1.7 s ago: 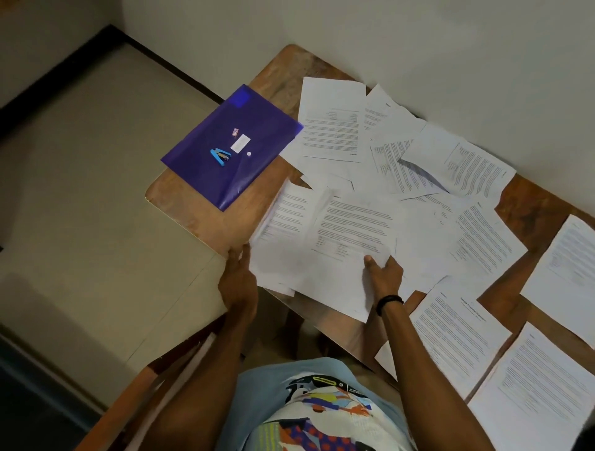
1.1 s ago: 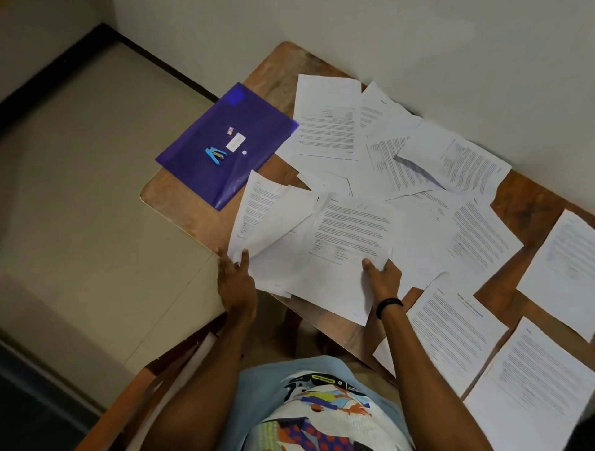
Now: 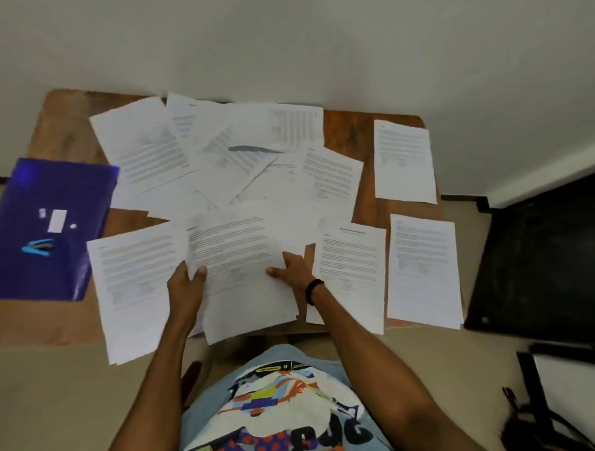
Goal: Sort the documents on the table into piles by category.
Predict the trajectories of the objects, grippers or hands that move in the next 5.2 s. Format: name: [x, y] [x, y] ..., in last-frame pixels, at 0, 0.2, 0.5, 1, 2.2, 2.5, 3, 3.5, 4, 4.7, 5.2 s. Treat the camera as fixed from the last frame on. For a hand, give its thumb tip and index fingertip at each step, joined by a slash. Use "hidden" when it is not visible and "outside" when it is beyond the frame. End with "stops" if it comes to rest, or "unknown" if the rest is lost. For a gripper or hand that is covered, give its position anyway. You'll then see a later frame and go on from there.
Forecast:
printed white sheet: [240, 274] [250, 258] [263, 247] [287, 226] [432, 273] [432, 272] [429, 268] stops
printed white sheet: [330, 186] [330, 186] [330, 186] [330, 186] [330, 186] [330, 186] [330, 186] [331, 181] [332, 188] [282, 151] [184, 185]
left hand: [204, 267]/[199, 259] [218, 255]/[208, 246] [237, 238]/[219, 229] [265, 226]/[257, 218] [402, 270]/[407, 256] [384, 269]/[386, 251] [299, 253]/[293, 240] [270, 232]/[259, 210] [272, 196]/[264, 175] [251, 141]/[224, 107] [162, 194]/[150, 182]
right hand: [265, 271]/[270, 264] [282, 269]/[284, 260] [295, 261]/[305, 245] [327, 256]/[327, 250] [453, 311]/[465, 314] [427, 289]/[437, 281] [330, 246]/[324, 242] [316, 201]/[321, 196] [318, 166]/[329, 148] [278, 111]/[263, 113] [191, 99]/[208, 76]

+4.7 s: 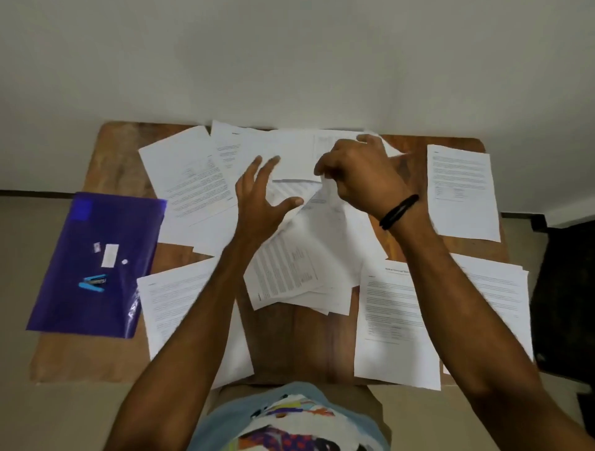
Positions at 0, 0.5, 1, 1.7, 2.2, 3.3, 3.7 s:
printed white sheet: [339, 209] [236, 248] [191, 324] [194, 320] [189, 307] stops
printed sheet with heading: [288, 265] [288, 265] [288, 265] [279, 260] [264, 275] [278, 271] [303, 245]
left hand: [303, 196]/[274, 157] [212, 256]/[199, 241] [176, 323]/[130, 302] [224, 329]/[201, 295] [212, 261]/[214, 269] [255, 272]/[250, 263] [284, 241]/[278, 231]
right hand: [336, 167]/[319, 168] [247, 163]/[263, 135] [226, 316]/[233, 318] [266, 221]/[270, 230] [302, 312]/[301, 307] [325, 277]/[325, 282] [342, 277]/[348, 273]

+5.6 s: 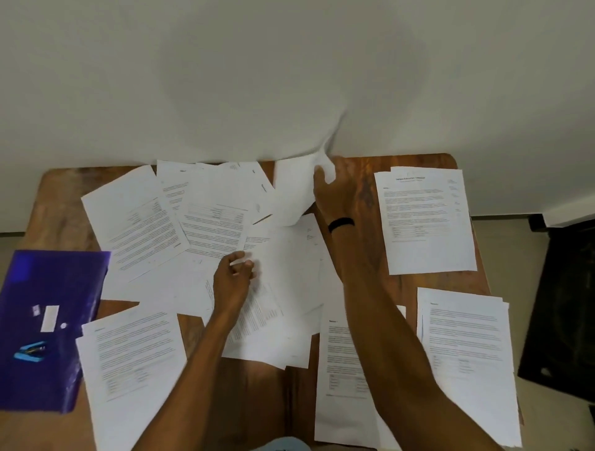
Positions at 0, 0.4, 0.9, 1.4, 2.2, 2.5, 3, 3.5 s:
printed white sheet: [302, 181] [315, 254] [269, 283] [359, 235] [419, 221] [413, 214] stops
printed white sheet: [216, 219] [216, 219] [216, 219] [216, 219] [216, 219] [216, 219] [216, 219] [229, 218]
left hand: [251, 260]/[245, 252] [265, 267]/[252, 216] [233, 266]/[229, 249] [293, 240]/[278, 221] [391, 254]/[379, 223] [390, 257]/[377, 219] [279, 238]/[263, 222] [236, 286]/[213, 251]
right hand: [320, 164]/[328, 162] [311, 241]/[306, 234] [301, 296]/[306, 281] [398, 267]/[399, 272] [428, 231]/[458, 228] [422, 228]/[455, 221] [320, 225]/[322, 228] [231, 236]/[236, 238]

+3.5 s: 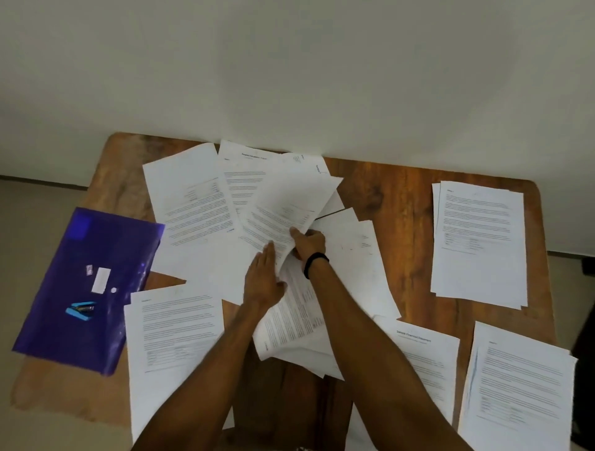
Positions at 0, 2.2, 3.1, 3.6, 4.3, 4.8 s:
printed white sheet: [286, 212] [481, 239] stops
printed white sheet: [302, 307] [315, 312] [320, 290] [307, 328] [327, 359] [385, 404]
left hand: [285, 283]/[267, 244] [295, 284]/[279, 265] [279, 300]/[265, 312] [281, 332]/[277, 317] [294, 357]/[290, 342] [331, 390]/[332, 394]
right hand: [288, 231]/[291, 234] [470, 291]/[454, 294] [350, 330]/[353, 333] [348, 350]/[349, 355] [357, 389]/[362, 383] [412, 425]/[419, 414]

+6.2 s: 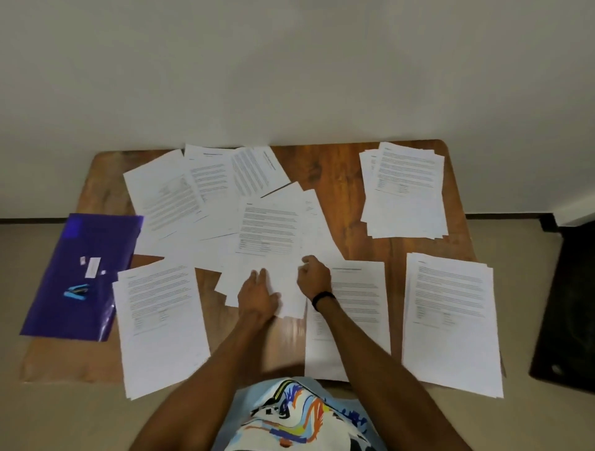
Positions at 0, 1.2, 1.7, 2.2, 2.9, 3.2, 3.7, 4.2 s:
printed white sheet: [268, 251] [266, 243] [344, 312] [349, 321] [353, 312] [353, 312] [353, 312] hidden
printed white sheet: hidden hidden [268, 256] [268, 256] [269, 255] [254, 254] [264, 268] [349, 324]
left hand: [280, 291]/[261, 269] [238, 269]/[222, 260] [310, 313]/[306, 303] [301, 312]/[295, 295] [269, 310]/[259, 281] [250, 277]/[229, 263] [231, 283]/[228, 284] [282, 312]/[282, 306]
right hand: [302, 270]/[304, 263] [273, 261]/[279, 255] [358, 313]/[368, 304] [364, 320]/[389, 308] [290, 249]/[305, 253] [270, 242]/[271, 242] [297, 262]/[305, 264] [381, 310]/[391, 311]

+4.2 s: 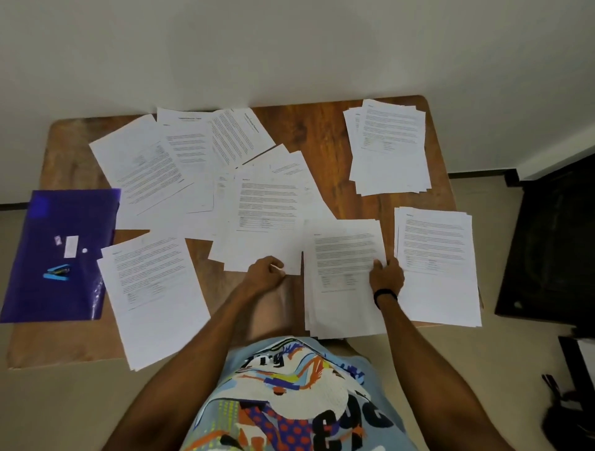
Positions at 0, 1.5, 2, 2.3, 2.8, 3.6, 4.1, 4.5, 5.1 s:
printed white sheet: [266, 219] [340, 270] [340, 254] [340, 254] [340, 254] hidden hidden hidden hidden
printed white sheet: hidden [257, 215] [256, 218] [255, 218] [310, 266] [345, 289] [337, 288] [343, 282] [336, 283]
left hand: [281, 272]/[281, 266] [274, 267]/[274, 262] [266, 276]/[248, 249] [264, 275]/[243, 251] [278, 245]/[270, 239] [325, 279]/[311, 274] [311, 258]/[308, 264] [318, 272]/[301, 259] [278, 255]/[263, 226]
right hand: [374, 262]/[384, 263] [372, 263]/[378, 266] [283, 217]/[301, 212] [273, 211]/[280, 214] [332, 240]/[331, 243] [360, 273]/[384, 269] [358, 260]/[378, 255] [363, 272]/[384, 269] [293, 199]/[321, 187]

